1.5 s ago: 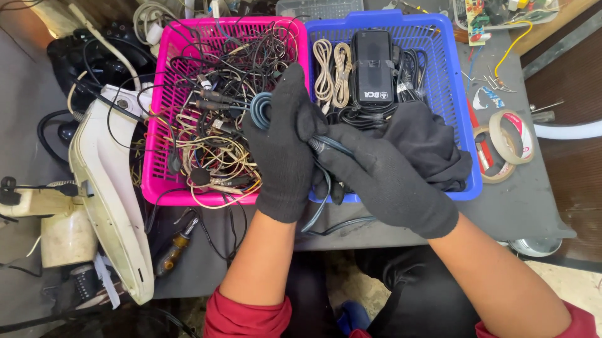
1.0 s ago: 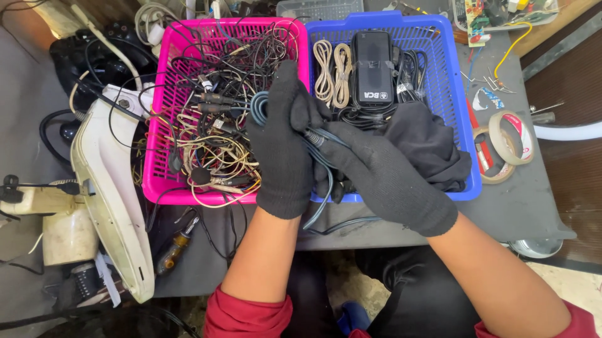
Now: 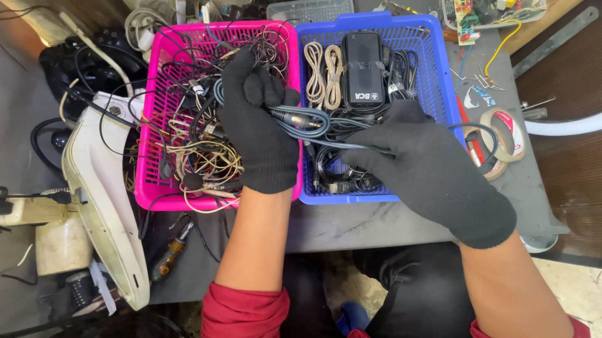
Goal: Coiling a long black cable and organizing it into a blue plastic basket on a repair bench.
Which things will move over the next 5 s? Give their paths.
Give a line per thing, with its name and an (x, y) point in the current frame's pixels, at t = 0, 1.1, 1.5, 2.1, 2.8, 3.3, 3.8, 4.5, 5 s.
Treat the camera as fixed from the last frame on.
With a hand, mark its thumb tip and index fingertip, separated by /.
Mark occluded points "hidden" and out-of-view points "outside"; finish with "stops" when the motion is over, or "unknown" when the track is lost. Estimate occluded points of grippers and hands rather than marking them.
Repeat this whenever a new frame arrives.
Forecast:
long blue-black audio cable: (296, 120) (289, 119) (288, 117) (291, 119) (292, 122) (290, 121) (294, 121) (298, 126) (314, 131)
left hand: (244, 57)/(252, 103) (228, 61)/(241, 109) (223, 66)/(245, 105) (224, 70)/(243, 113) (231, 70)/(243, 119) (222, 71)/(241, 118) (230, 68)/(249, 113) (239, 69)/(259, 115) (278, 65)/(294, 110)
right hand: (350, 154)/(344, 144) (447, 186)/(386, 157) (376, 92)/(375, 77) (317, 133)/(301, 141) (322, 131)/(303, 125) (323, 132)/(302, 128) (331, 127)/(309, 125) (341, 136)/(321, 149) (337, 112)/(315, 112)

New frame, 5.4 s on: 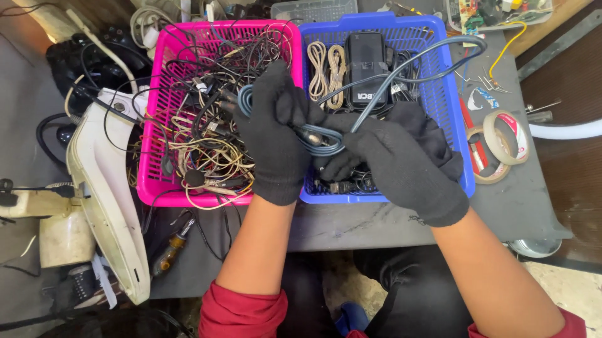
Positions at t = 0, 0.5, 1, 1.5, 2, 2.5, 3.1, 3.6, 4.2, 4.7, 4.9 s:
long blue-black audio cable: (313, 137) (306, 135) (314, 135) (323, 120) (324, 113) (313, 110) (315, 110) (322, 111) (324, 117) (327, 133) (326, 139)
left hand: (278, 65)/(282, 116) (270, 69)/(262, 114) (282, 66)/(282, 111) (311, 68)/(307, 110) (298, 64)/(308, 113) (271, 72)/(310, 98) (277, 70)/(314, 82) (296, 74)/(330, 80) (309, 67)/(327, 90) (317, 77)/(332, 97) (309, 78)/(332, 94)
right hand: (337, 128)/(315, 118) (341, 138)/(312, 129) (340, 127)/(321, 119) (321, 143)/(324, 117) (332, 143)/(325, 89) (319, 137)/(314, 113) (331, 124)/(322, 133) (320, 128)/(320, 141) (318, 132)/(329, 152) (334, 140)/(354, 157) (337, 138)/(355, 160)

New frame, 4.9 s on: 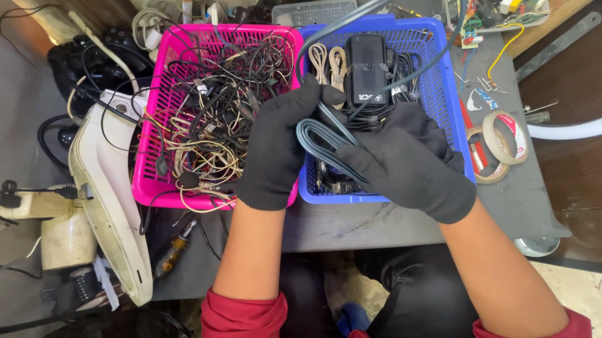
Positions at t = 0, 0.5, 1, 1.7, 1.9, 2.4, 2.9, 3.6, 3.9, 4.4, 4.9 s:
long blue-black audio cable: (329, 143) (339, 131) (314, 132) (305, 138) (308, 129) (317, 132) (318, 132) (323, 132) (330, 139) (332, 140) (323, 130)
left hand: (313, 82)/(335, 98) (312, 79)/(327, 93) (286, 83)/(307, 98) (269, 84)/(288, 94) (292, 95)/(304, 99) (301, 97)/(304, 92) (290, 90)/(307, 100) (294, 86)/(319, 101) (302, 80)/(329, 104) (306, 79)/(335, 104) (296, 83)/(325, 104)
right hand: (341, 141)/(358, 164) (352, 125)/(351, 149) (325, 146)/(341, 141) (333, 138)/(340, 160) (314, 147)/(310, 109) (313, 151)/(314, 108) (310, 156)/(306, 126) (317, 151)/(321, 156) (315, 152)/(302, 134) (316, 148)/(308, 134) (317, 136)/(312, 123)

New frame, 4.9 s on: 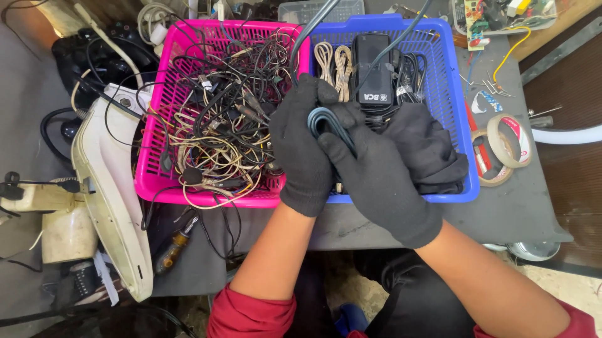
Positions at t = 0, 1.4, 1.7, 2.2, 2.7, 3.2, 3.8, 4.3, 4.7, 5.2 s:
long blue-black audio cable: (331, 130) (345, 130) (337, 131) (347, 135) (406, 119) (459, 84) (418, 99) (392, 123) (376, 137) (376, 142)
left hand: (305, 81)/(334, 103) (326, 78)/(352, 87) (326, 87)/(341, 89) (314, 82)/(331, 89) (229, 74)/(245, 96) (264, 85)/(274, 61) (258, 87)/(288, 86) (368, 110)/(377, 83) (359, 113)/(347, 124) (338, 129)/(362, 116)
right hand: (324, 135)/(319, 122) (337, 142)/(346, 150) (334, 149)/(343, 138) (346, 151)/(360, 144) (400, 119)/(396, 137) (459, 80)/(446, 96) (418, 111)/(422, 121) (382, 144)/(395, 112) (374, 154)/(374, 124) (370, 157)/(379, 134)

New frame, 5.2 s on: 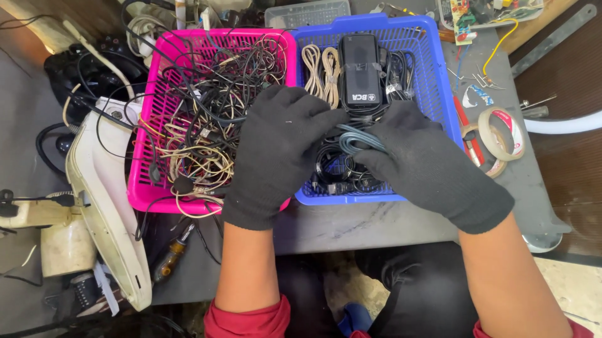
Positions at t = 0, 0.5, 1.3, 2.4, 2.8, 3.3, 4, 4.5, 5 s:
long blue-black audio cable: (361, 141) (365, 138) (381, 120) (389, 96) (391, 98) (362, 104) (352, 115) (376, 127) (427, 101)
left hand: (322, 130)/(344, 116) (316, 120)/(347, 101) (330, 128)/(351, 101) (370, 126)/(364, 83) (350, 125)/(367, 88) (372, 109)/(375, 86) (373, 111)/(373, 108) (352, 91)/(366, 97) (358, 136)/(374, 107)
right hand: (357, 155)/(366, 132) (359, 152)/(378, 170) (380, 129)/(378, 118) (381, 102)/(389, 92) (381, 104)/(377, 98) (364, 122)/(372, 132) (365, 134)/(365, 134) (357, 119)/(364, 136) (454, 66)/(416, 86)

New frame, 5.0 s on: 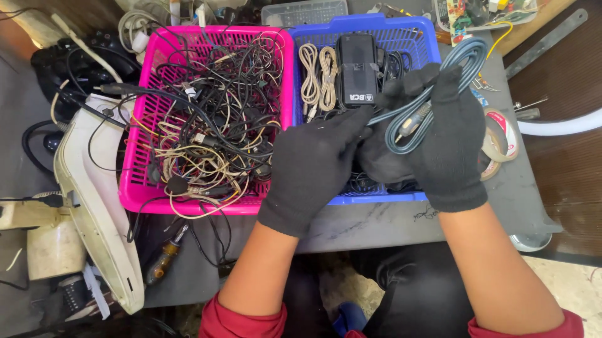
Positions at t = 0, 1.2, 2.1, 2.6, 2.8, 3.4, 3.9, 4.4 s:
long blue-black audio cable: (428, 101) (444, 79) (459, 84) (432, 79) (419, 89) (428, 84) (409, 87) (401, 86)
left hand: (359, 136)/(375, 107) (355, 126)/(350, 133) (352, 111)/(352, 107) (389, 138)/(388, 141) (386, 148)/(391, 153) (391, 137)/(394, 120) (390, 134)/(393, 128) (379, 136)/(376, 139)
right hand: (455, 67)/(417, 87) (486, 25)/(456, 33) (522, 41)/(487, 48) (461, 40)/(421, 79) (448, 49)/(399, 79) (444, 50)/(397, 67) (404, 66)/(371, 84) (395, 74)/(371, 89)

